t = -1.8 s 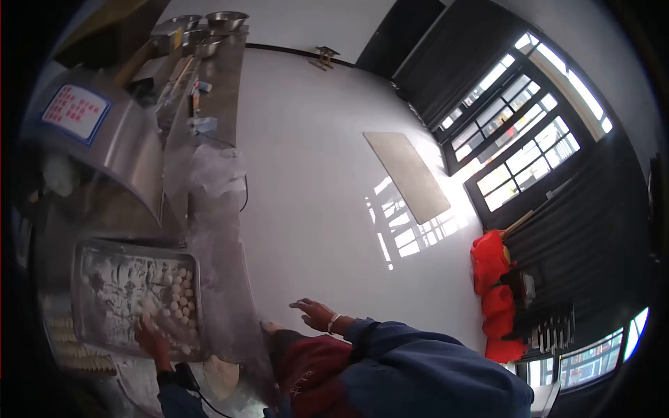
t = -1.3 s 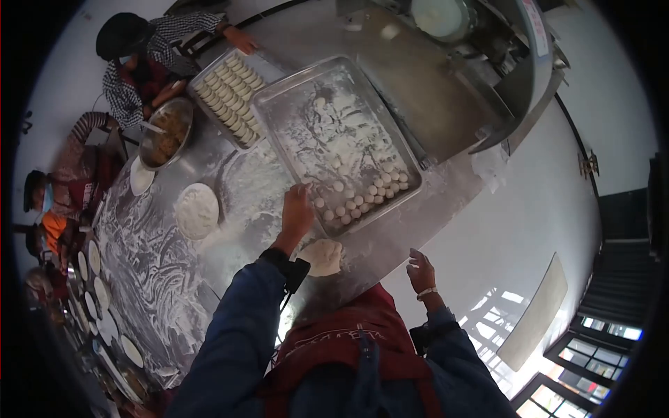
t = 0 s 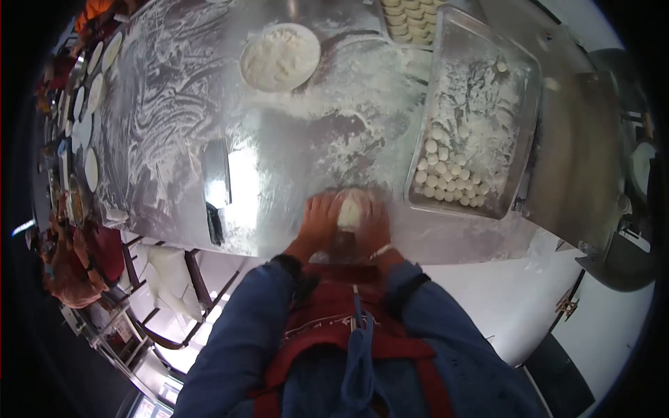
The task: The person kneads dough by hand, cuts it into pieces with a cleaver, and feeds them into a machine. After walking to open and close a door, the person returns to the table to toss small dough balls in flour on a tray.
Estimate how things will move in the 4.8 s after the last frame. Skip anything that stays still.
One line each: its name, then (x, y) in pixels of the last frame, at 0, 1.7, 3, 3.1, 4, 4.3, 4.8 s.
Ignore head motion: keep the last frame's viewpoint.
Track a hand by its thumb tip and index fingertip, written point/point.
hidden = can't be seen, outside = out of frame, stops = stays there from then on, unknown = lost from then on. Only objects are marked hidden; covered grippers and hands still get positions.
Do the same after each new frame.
large lump of dough: (350, 210) (353, 205) (541, 339) (567, 336) hidden hidden hidden
left hand: (342, 221)/(341, 192) (319, 276)/(319, 239) (533, 368)/(554, 345) (537, 353)/(560, 325) (499, 274)/(504, 258) (499, 308)/(506, 298) (503, 331)/(508, 324)
right hand: (353, 223)/(361, 195) (376, 209)/(364, 195) (548, 369)/(564, 358) (572, 366)/(587, 357) (615, 310)/(625, 308) (508, 359)/(515, 354) (495, 372)/(499, 368)

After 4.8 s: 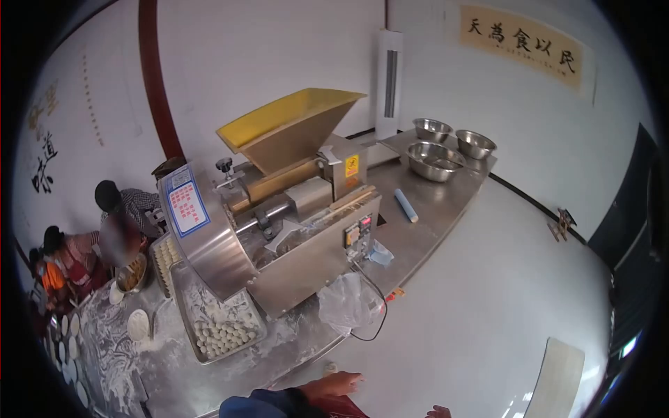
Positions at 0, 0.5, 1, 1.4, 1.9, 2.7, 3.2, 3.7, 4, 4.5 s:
large lump of dough: (260, 147) (260, 147) (260, 147) (266, 162) (264, 153) (263, 152) (261, 148) hidden hidden hidden
left hand: (357, 389)/(363, 380) (286, 361)/(285, 359) (279, 383)/(278, 385) (290, 389)/(287, 386) (284, 382)/(285, 381) (292, 380)/(291, 381) (290, 378)/(289, 377) (264, 368)/(263, 367) (191, 343)/(189, 343) (143, 326)/(134, 320)
right hand: (431, 416)/(435, 408) (391, 310)/(392, 306) (339, 95)/(339, 88) (275, 161)/(267, 155) (275, 148)/(269, 145) (278, 147)/(272, 144) (282, 124)/(273, 123) (371, 230)/(372, 231) (355, 296)/(353, 296) (294, 356)/(300, 350)

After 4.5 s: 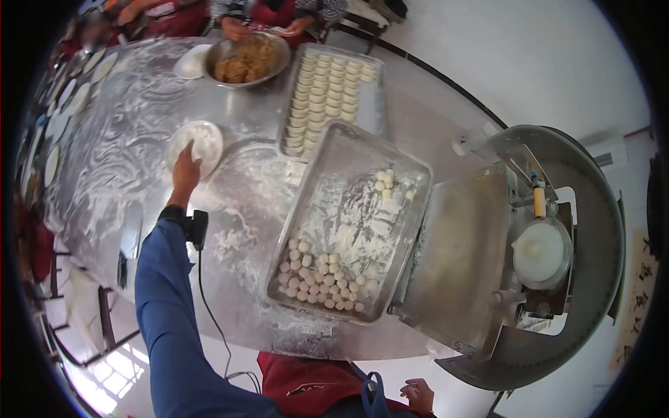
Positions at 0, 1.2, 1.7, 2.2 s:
left hand: (201, 161)/(193, 140) (296, 225)/(304, 214) unknown
right hand: (400, 394)/(406, 388) outside unknown

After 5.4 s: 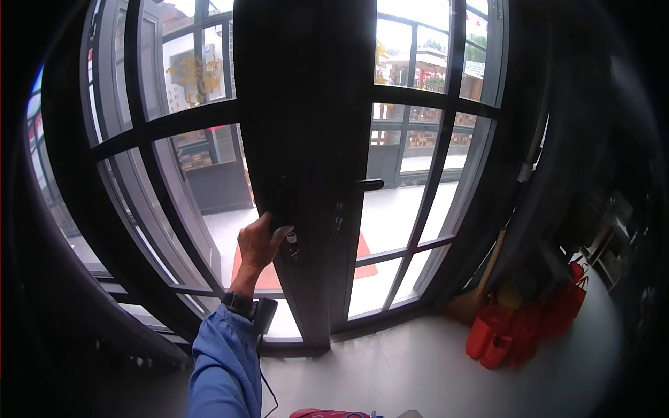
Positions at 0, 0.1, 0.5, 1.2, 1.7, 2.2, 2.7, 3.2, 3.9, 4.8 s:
black-framed glass door: hidden (203, 133) (205, 144) (222, 225) (264, 233) (264, 233) hidden hidden hidden hidden

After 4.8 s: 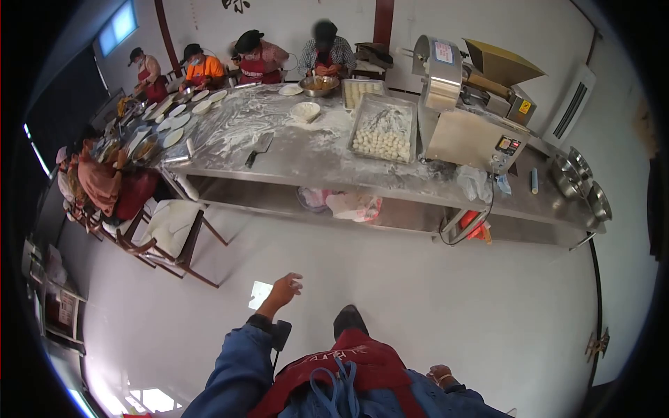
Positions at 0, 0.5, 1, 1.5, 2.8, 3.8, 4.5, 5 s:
white flour bowl: (305, 111) (305, 111) (305, 111) (325, 106) stops
handful of small dough balls: hidden hidden (380, 155) (380, 155) (379, 149) (391, 148) (282, 133) (262, 123)
left hand: (296, 286)/(300, 280) (295, 198)/(297, 197) (289, 116)/(284, 115) (312, 107)/(312, 100) (371, 136)/(369, 134) (385, 139)/(384, 140) (269, 126)/(275, 127) (274, 127)/(276, 130)
right hand: (427, 378)/(427, 377) (396, 209)/(394, 208) (395, 202)/(396, 206) (382, 182)/(383, 185) (386, 142)/(390, 136) (391, 132)/(395, 136) (282, 113)/(283, 115) (310, 124)/(313, 128)

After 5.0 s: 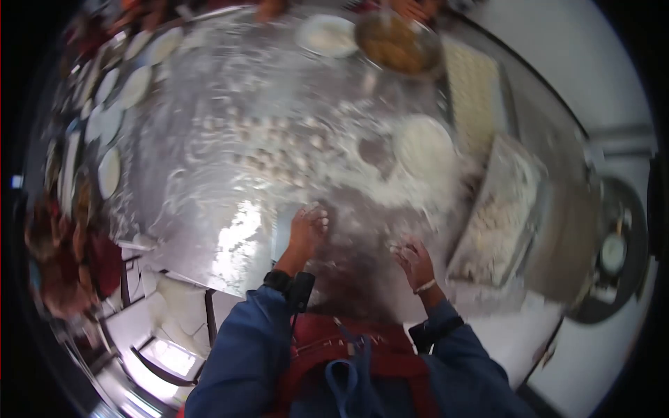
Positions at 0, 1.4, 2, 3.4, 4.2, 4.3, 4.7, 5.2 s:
cleaver with black handle: (289, 247) (289, 247) (289, 247) (289, 247) (289, 247) (289, 247) (295, 243) (361, 260)
handful of small dough balls: hidden (504, 223) (481, 267) (488, 251) (256, 154) stops
left hand: (311, 208)/(314, 202) (502, 219)/(502, 204) (478, 275)/(483, 266) (491, 251)/(483, 243) (242, 201)/(246, 194) (261, 240)/(259, 230) (294, 279)/(282, 266) (349, 289)/(340, 275)
right hand: (405, 247)/(404, 234) (490, 295)/(504, 282) (482, 277)/(492, 259) (486, 258)/(497, 251) (362, 237)/(359, 219) (387, 266)/(384, 252) (404, 306)/(403, 299) (431, 370)/(433, 364)

